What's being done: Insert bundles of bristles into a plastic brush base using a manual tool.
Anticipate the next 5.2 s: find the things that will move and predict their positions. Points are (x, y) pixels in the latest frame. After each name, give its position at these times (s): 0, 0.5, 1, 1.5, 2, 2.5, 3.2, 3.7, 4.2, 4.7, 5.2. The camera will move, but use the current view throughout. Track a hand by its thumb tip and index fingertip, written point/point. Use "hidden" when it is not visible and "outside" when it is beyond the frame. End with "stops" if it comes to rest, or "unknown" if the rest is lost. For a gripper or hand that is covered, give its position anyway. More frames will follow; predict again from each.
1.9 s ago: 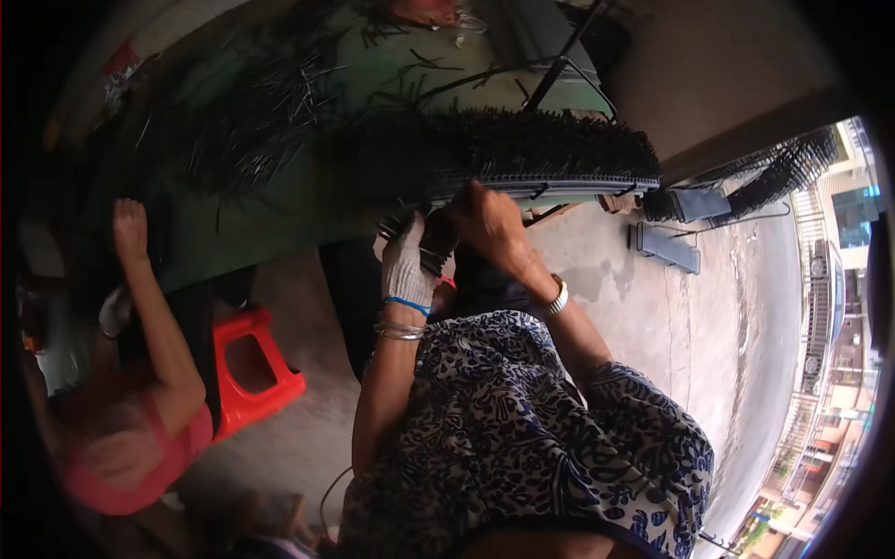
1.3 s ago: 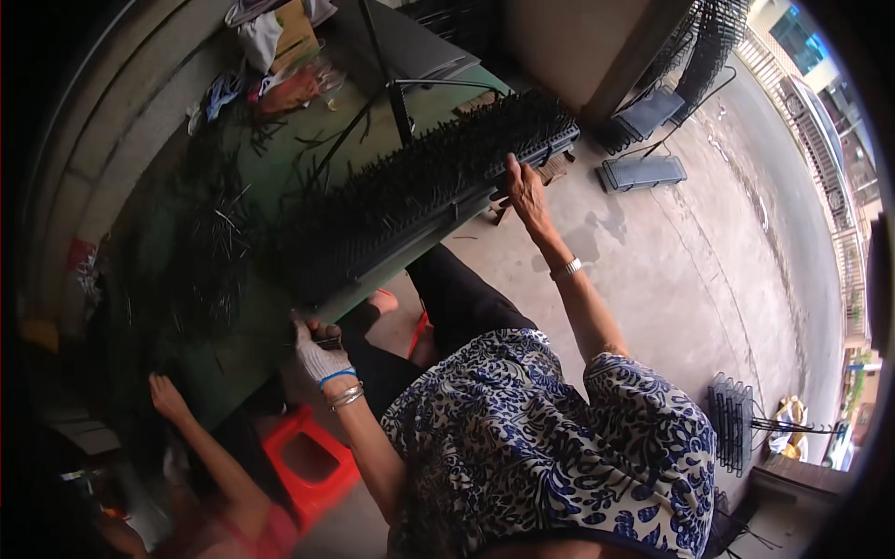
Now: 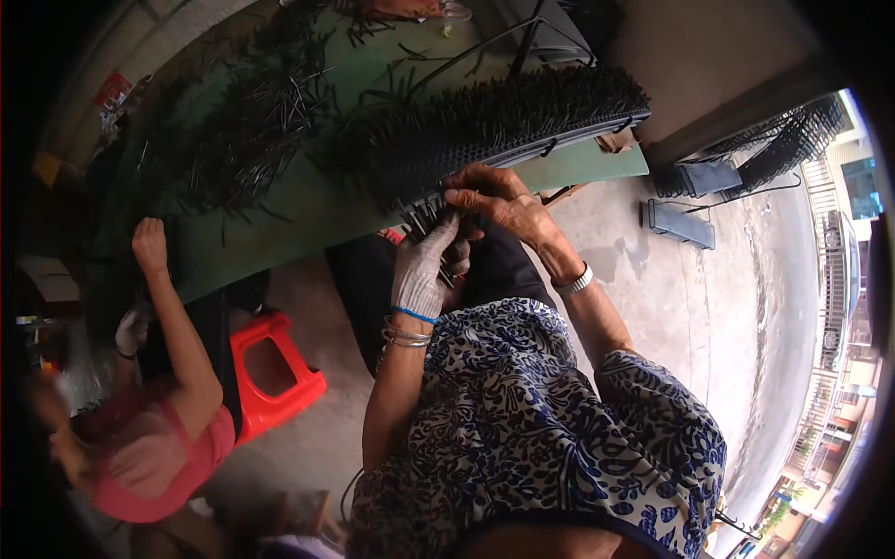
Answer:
bundle of black bristles: (431, 224) (439, 221) (439, 216) (441, 213) (432, 208) stops
single black bristle: hidden hidden (468, 194) (493, 120) hidden hidden hidden hidden hidden hidden hidden
left hand: (451, 209)/(462, 210) (462, 211)/(480, 214) (463, 201)/(482, 208) (444, 194)/(461, 196) (442, 199)/(456, 197) (440, 201)/(451, 200) (443, 198)/(455, 200) (439, 197)/(453, 198) (443, 202)/(458, 201) (447, 199)/(462, 198) (458, 198)/(469, 199)
right hand: (448, 191)/(448, 191) (461, 184)/(464, 192) (475, 178)/(475, 181) (498, 107)/(497, 104) (493, 102)/(493, 99) (487, 105)/(487, 100) (483, 103)/(483, 96) (485, 100)/(485, 93) (471, 113)/(470, 107) (463, 122)/(460, 111) (463, 176)/(458, 170)

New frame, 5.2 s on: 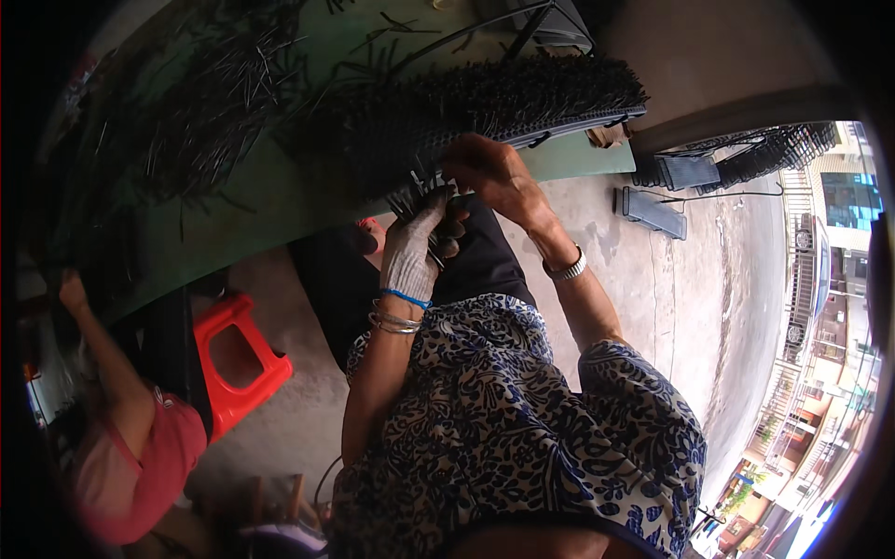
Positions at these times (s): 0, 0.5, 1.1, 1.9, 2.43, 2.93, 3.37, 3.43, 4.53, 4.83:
single black bristle: hidden hidden hidden hidden (441, 179) (449, 174) (492, 140) hidden hidden hidden
left hand: (440, 192)/(451, 193) (424, 185)/(438, 185) (436, 193)/(450, 195) (419, 192)/(430, 192) (435, 195)/(447, 196) (439, 198)/(452, 199) (436, 197)/(445, 199) (434, 195)/(444, 196) (444, 197)/(456, 198) (443, 200)/(454, 200)
right hand: (448, 169)/(443, 161) (481, 93)/(485, 94) (460, 144)/(459, 134) (490, 101)/(489, 95) (474, 114)/(474, 107) (473, 126)/(473, 114) (492, 133)/(497, 130) (498, 121)/(506, 119) (483, 116)/(484, 109) (468, 134)/(469, 124)

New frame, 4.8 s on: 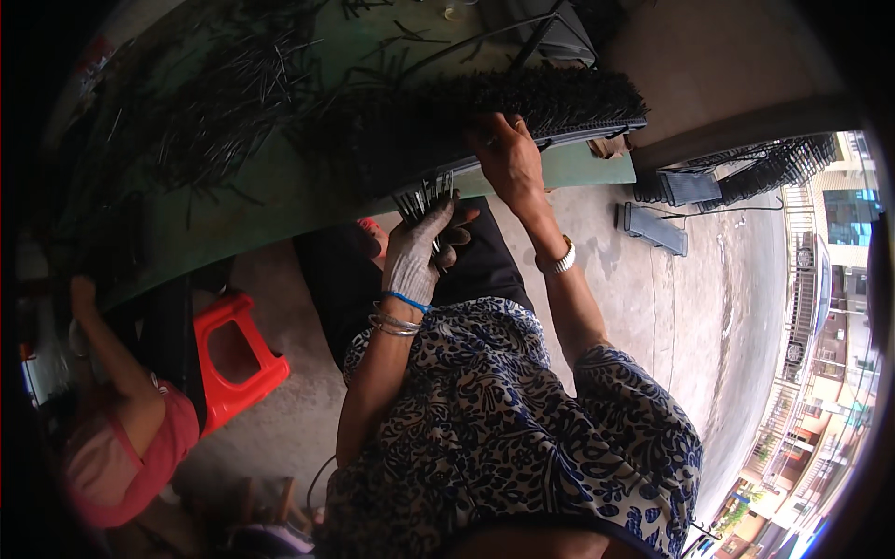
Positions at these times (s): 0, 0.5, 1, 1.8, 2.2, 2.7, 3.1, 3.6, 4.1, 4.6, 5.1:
bundle of black bristles: (425, 200) (416, 205) (414, 202) (417, 196) (415, 200) (418, 203) (414, 201) (420, 197) (425, 198) (393, 190) (404, 198)
single black bristle: hidden (460, 180) (500, 131) hidden hidden hidden hidden hidden hidden hidden hidden
left hand: (446, 199)/(456, 200) (438, 198)/(449, 197) (418, 189)/(434, 188) (431, 194)/(444, 195) (433, 200)/(446, 199) (438, 205)/(450, 204) (430, 200)/(440, 198) (438, 196)/(450, 193) (437, 197)/(458, 200) (412, 181)/(428, 192) (416, 188)/(431, 186)
right hand: (472, 138)/(473, 129) (478, 163)/(475, 160) (504, 120)/(506, 117) (485, 126)/(480, 111) (481, 122)/(477, 105) (464, 157)/(462, 140) (521, 137)/(523, 135) (492, 136)/(494, 128) (453, 167)/(450, 163) (473, 118)/(468, 118) (461, 95)/(457, 90)

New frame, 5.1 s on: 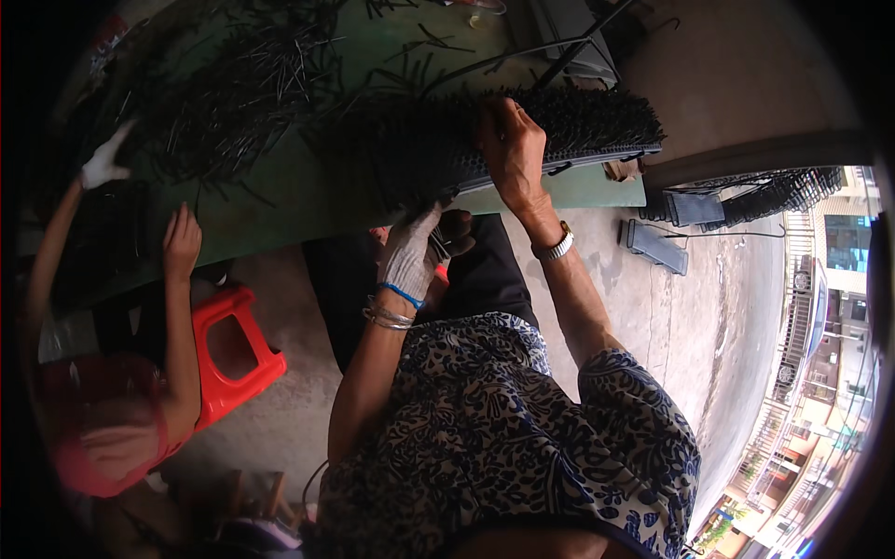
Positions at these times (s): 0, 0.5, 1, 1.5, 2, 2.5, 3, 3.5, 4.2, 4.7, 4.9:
bundle of black bristles: (422, 211) (418, 204) (428, 200) (414, 201) (423, 205) (421, 208) (424, 208) (434, 207) (436, 206) (442, 207) (444, 207)
left hand: (436, 203)/(450, 201) (433, 202)/(446, 201) (445, 201)/(457, 206) (431, 198)/(443, 199) (431, 198)/(446, 200) (429, 202)/(444, 202) (431, 202)/(446, 203) (438, 206)/(454, 209) (443, 199)/(458, 203) (451, 208)/(468, 216) (450, 209)/(469, 217)
right hand: (489, 113)/(486, 106) (467, 117)/(463, 103) (452, 179)/(449, 175) (496, 141)/(491, 140) (500, 124)/(499, 120) (497, 122)/(495, 120) (478, 125)/(476, 113) (464, 162)/(460, 146) (521, 131)/(521, 129) (513, 122)/(518, 126) (508, 118)/(509, 121)

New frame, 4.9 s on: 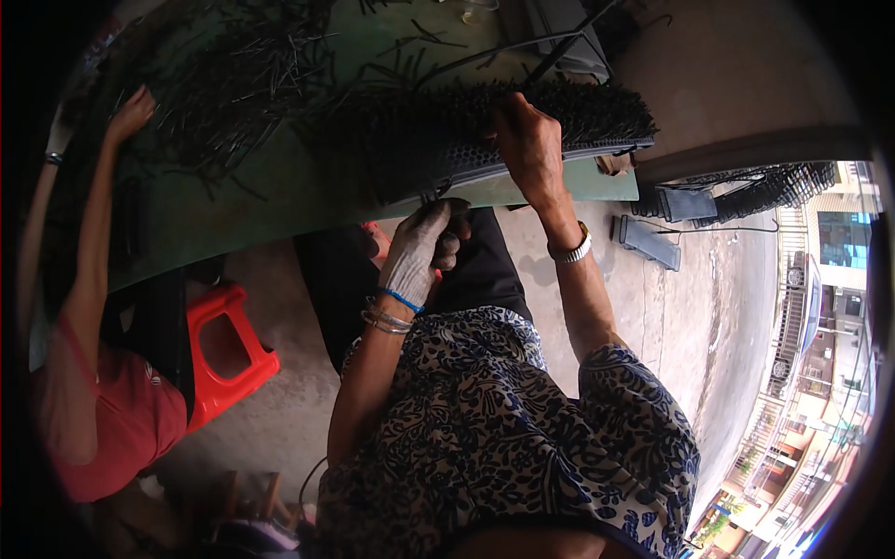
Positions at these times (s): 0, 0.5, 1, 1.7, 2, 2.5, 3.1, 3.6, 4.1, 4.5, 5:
bundle of black bristles: (436, 198) (441, 202) (445, 200) (450, 201) (454, 200) (458, 200) (471, 206) (468, 222) (460, 212) (466, 213) hidden
single black bristle: hidden hidden hidden hidden (455, 196) (458, 196) (471, 200) (485, 195) (506, 150) hidden hidden
single black bristle: hidden hidden hidden hidden hidden hidden hidden hidden (460, 208) (467, 209) (480, 204)
left hand: (443, 200)/(462, 209) (454, 209)/(474, 214) (460, 211)/(480, 214) (467, 209)/(482, 212) (472, 213)/(483, 225) (473, 216)/(486, 231) (486, 221)/(501, 235) (482, 224)/(494, 232) (471, 214)/(486, 218) (475, 217)/(492, 222) (476, 222)/(490, 228)
right hand: (500, 109)/(501, 113) (500, 108)/(501, 110) (482, 121)/(481, 114) (527, 130)/(529, 129) (513, 123)/(514, 120) (496, 128)/(496, 124) (483, 131)/(481, 121) (499, 172)/(497, 169) (509, 138)/(511, 135) (499, 150)/(500, 140) (497, 194)/(493, 193)

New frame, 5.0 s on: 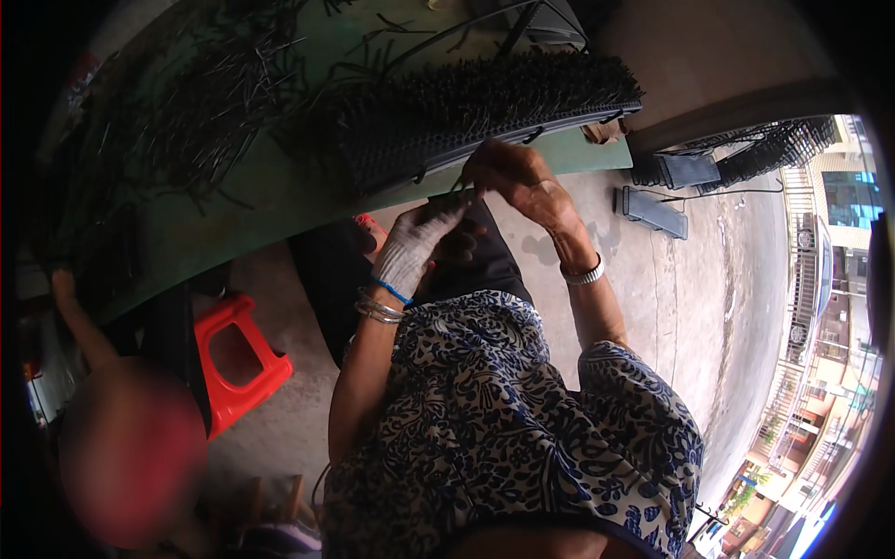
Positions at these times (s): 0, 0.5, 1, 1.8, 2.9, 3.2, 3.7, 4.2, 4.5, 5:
single black bristle: (457, 186) (487, 131) (485, 130) hidden hidden hidden hidden hidden hidden hidden
left hand: (456, 205)/(473, 209) (365, 244)/(378, 248) (362, 243)/(375, 246) (364, 242)/(377, 243) (365, 236)/(375, 238) (348, 238)/(365, 236) (239, 201)/(262, 186) (219, 150)/(236, 145) (217, 149)/(229, 142) (213, 142)/(231, 135)
right hand: (473, 174)/(469, 173) (493, 119)/(495, 116) (491, 120)/(494, 118) (469, 128)/(467, 118) (465, 114)/(460, 104) (430, 82)/(431, 75) (264, 82)/(281, 78) (237, 114)/(237, 100) (235, 125)/(242, 110) (234, 131)/(239, 121)

